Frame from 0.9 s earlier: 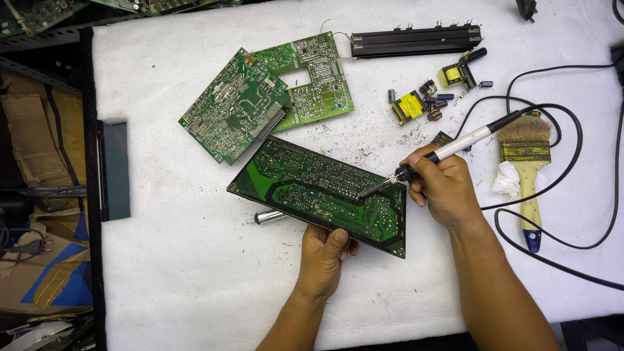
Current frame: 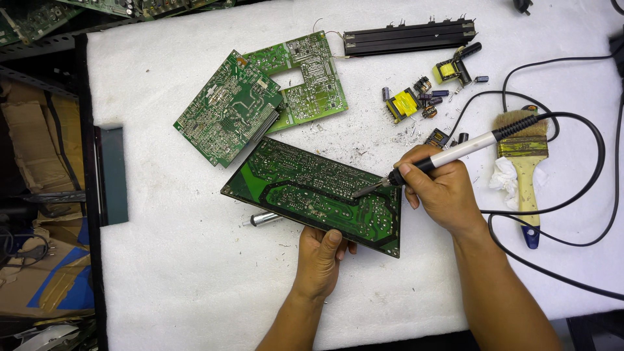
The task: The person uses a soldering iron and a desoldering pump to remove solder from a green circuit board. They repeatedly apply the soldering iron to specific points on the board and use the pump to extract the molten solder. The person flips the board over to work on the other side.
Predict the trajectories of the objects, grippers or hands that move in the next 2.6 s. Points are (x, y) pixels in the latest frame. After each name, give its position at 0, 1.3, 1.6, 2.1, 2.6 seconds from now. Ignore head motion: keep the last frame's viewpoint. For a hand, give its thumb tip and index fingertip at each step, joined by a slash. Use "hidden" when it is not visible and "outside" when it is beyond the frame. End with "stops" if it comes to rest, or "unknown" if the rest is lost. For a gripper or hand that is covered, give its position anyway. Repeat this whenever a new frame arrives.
white and black soldering iron: (443, 158) (425, 193) (421, 193) (419, 193) (410, 200)
left hand: (339, 232)/(345, 221) (344, 225)/(347, 214) (344, 226)/(343, 207) (345, 225)/(343, 206) (350, 218)/(342, 207)
right hand: (402, 166)/(402, 171) (378, 180)/(391, 191) (375, 181)/(389, 193) (374, 181)/(389, 194) (364, 189)/(380, 194)

